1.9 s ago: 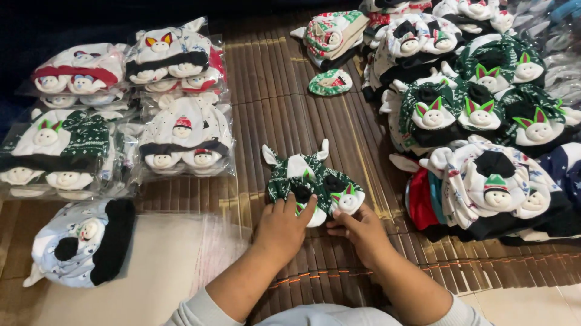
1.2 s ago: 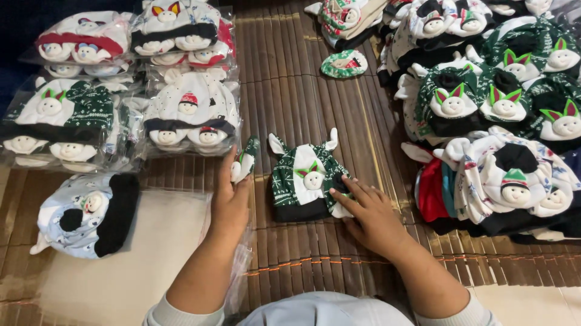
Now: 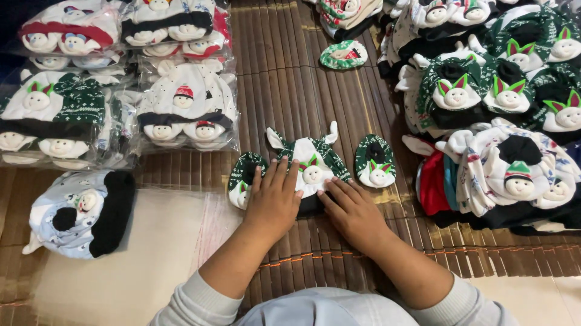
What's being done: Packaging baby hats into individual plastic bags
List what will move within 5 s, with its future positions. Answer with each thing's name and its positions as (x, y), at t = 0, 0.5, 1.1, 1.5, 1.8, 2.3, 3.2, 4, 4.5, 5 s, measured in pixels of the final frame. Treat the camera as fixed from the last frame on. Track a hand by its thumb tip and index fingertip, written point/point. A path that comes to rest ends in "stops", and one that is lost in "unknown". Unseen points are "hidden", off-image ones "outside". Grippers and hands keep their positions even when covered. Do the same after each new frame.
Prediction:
green and white bunny baby hat: (310, 173) (317, 185) (323, 181) (308, 113) (305, 159) (307, 158) (302, 144) (308, 150) stops
green bunny baby bootie: (374, 161) (374, 161) (374, 161) (374, 161) (374, 161) (371, 155) (329, 161) (335, 175) (337, 180) (341, 180)
left hand: (301, 192)/(297, 162) (308, 190)/(317, 181) (286, 205)/(288, 191) (245, 131)/(257, 104) (277, 187)/(294, 169) (305, 189)/(315, 170) (305, 162)/(310, 151) (315, 167)/(324, 158) (309, 177)/(317, 167) (285, 188)/(301, 166)
right hand: (325, 206)/(317, 191) (334, 204)/(330, 191) (371, 192)/(357, 173) (369, 126)/(350, 99) (347, 190)/(329, 162) (361, 193)/(360, 156) (333, 192)/(319, 182) (337, 186)/(331, 174) (350, 189)/(343, 172) (261, 204)/(261, 175)

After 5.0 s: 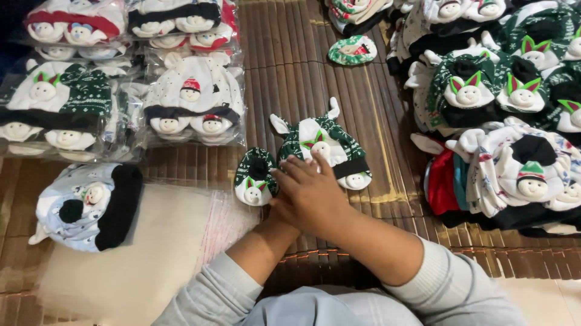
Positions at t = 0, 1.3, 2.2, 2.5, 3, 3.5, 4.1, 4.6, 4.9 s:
green bunny baby bootie: (255, 177) (389, 153) (308, 181) (304, 186) (305, 194) stops
left hand: (297, 185)/(313, 164) (310, 177)/(310, 173) (302, 167)/(303, 159) (302, 172)/(306, 164) (306, 177)/(300, 169) (293, 183)/(295, 171) (291, 180)/(297, 177) (291, 182)/(297, 183) (298, 185)/(301, 175)
right hand: (274, 200)/(275, 171) (413, 162)/(411, 152) (311, 198)/(300, 186) (311, 197)/(302, 185) (299, 204)/(305, 182) (301, 198)/(310, 191) (359, 180)/(358, 169) (366, 185)/(360, 171) (357, 178)/(355, 169)

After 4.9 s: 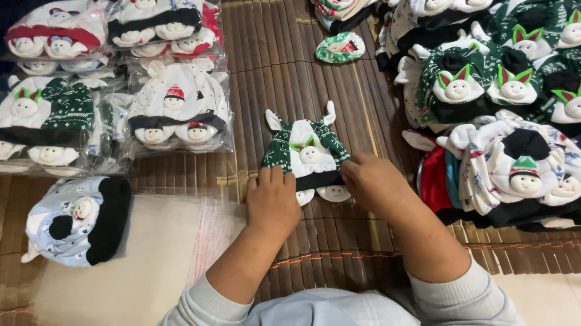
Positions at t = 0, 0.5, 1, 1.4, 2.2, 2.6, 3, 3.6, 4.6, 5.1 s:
green and white bunny baby hat: (308, 155) (300, 161) (300, 161) (300, 161) (300, 161) (300, 161) (300, 161) (300, 161) (349, 158) (348, 154)
green bunny baby bootie: (304, 197) (304, 197) (304, 197) (304, 197) (304, 197) (304, 197) (304, 197) (304, 197) (357, 195) (369, 196)
green bunny baby bootie: (334, 193) (334, 193) (334, 193) (334, 193) (334, 193) (334, 193) (334, 193) hidden (387, 182) hidden
clear plastic bag: hidden hidden hidden hidden (167, 270) (174, 267) (181, 261) (267, 231) (275, 213) (292, 195)
left hand: (288, 190)/(290, 180) (303, 169)/(291, 138) (295, 178)/(286, 143) (207, 257)/(185, 220) (163, 254)/(162, 248) (177, 254)/(167, 237) (157, 236)/(141, 213) (239, 239)/(221, 206) (286, 232)/(285, 193) (299, 205)/(303, 187)
right hand: (347, 180)/(345, 171) (305, 157)/(303, 133) (304, 158)/(301, 133) (305, 158)/(303, 135) (202, 261)/(183, 216) (186, 227)/(181, 221) (224, 212)/(217, 214) (296, 196)/(288, 177) (376, 158)/(382, 133) (373, 158)/(372, 138)

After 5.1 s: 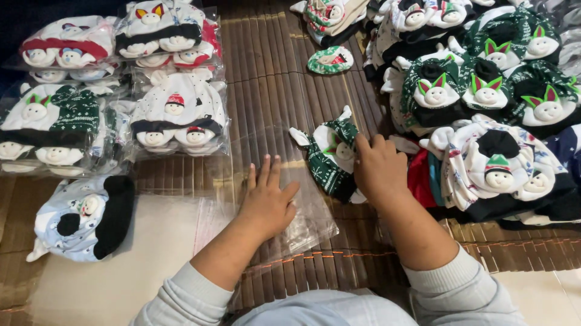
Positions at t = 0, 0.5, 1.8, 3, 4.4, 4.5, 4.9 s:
green and white bunny baby hat: (338, 156) (330, 155) (347, 145) (367, 129) (322, 179) (324, 180) (336, 171)
clear plastic bag: (283, 195) (273, 189) (279, 187) (273, 131) (270, 122) stops
left hand: (291, 205)/(295, 187) (311, 202)/(312, 175) (298, 222)/(287, 190) (309, 201)/(300, 157) (286, 162)/(289, 147) (288, 164)/(289, 143) (294, 160)/(298, 146)
right hand: (362, 160)/(361, 140) (325, 195)/(324, 169) (359, 181)/(348, 166) (383, 164)/(366, 144) (352, 211)/(335, 198) (356, 211)/(338, 196) (358, 199)/(347, 175)

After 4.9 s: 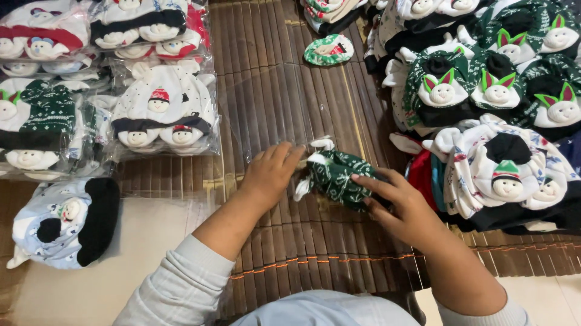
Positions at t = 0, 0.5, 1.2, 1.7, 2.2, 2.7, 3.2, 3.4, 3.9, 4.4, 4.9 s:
green and white bunny baby hat: (340, 177) (346, 166) (333, 171) (319, 156) (312, 153) (313, 157) (294, 143) (294, 147) (289, 150) stops
clear plastic bag: (268, 122) (268, 119) (279, 124) (299, 145) (302, 150) (305, 153) (298, 150) (301, 153) (299, 154) (305, 161) (306, 161)
left hand: (295, 163)/(300, 148) (301, 166)/(305, 149) (308, 173)/(314, 146) (333, 183)/(344, 159) (331, 193)/(341, 169) (338, 206)/(350, 186) (338, 206)/(349, 187) (337, 207)/(348, 188) (332, 217)/(343, 191) (305, 183)/(279, 152) (305, 185)/(279, 152)
right hand: (363, 206)/(352, 180) (359, 188)/(358, 162) (343, 206)/(333, 181) (337, 198)/(353, 185) (330, 198)/(341, 167) (332, 201)/(323, 180) (300, 186)/(291, 156) (307, 189)/(294, 165) (307, 184)/(294, 166) (320, 191)/(305, 175) (309, 189)/(294, 166)

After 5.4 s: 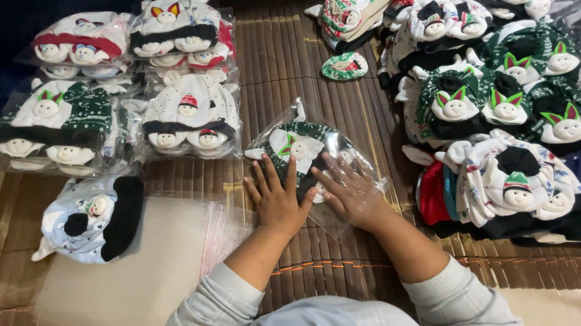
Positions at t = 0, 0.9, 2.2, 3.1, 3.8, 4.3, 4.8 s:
green and white bunny baby hat: (301, 153) (314, 156) (316, 159) (316, 157) (317, 155) (317, 152) (318, 157)
green bunny baby bootie: (317, 194) (310, 197) (307, 199) (305, 198) (304, 192) stops
green bunny baby bootie: (345, 158) (341, 191) (344, 192) (342, 193) (339, 192) (339, 188) (341, 194)
clear plastic bag: (318, 166) (319, 180) (321, 182) (319, 180) (320, 180) (319, 177) (320, 186)
left hand: (315, 191)/(292, 157) (317, 162)/(305, 131) (288, 187)/(273, 162) (284, 197)/(273, 186) (281, 195)/(269, 170) (277, 202)/(269, 164) (274, 199)/(264, 176)
right hand: (324, 198)/(313, 171) (323, 158)/(320, 132) (363, 170)/(367, 158) (361, 185)/(363, 175) (358, 188)/(361, 174) (361, 190)/(361, 171) (366, 195)/(365, 181)

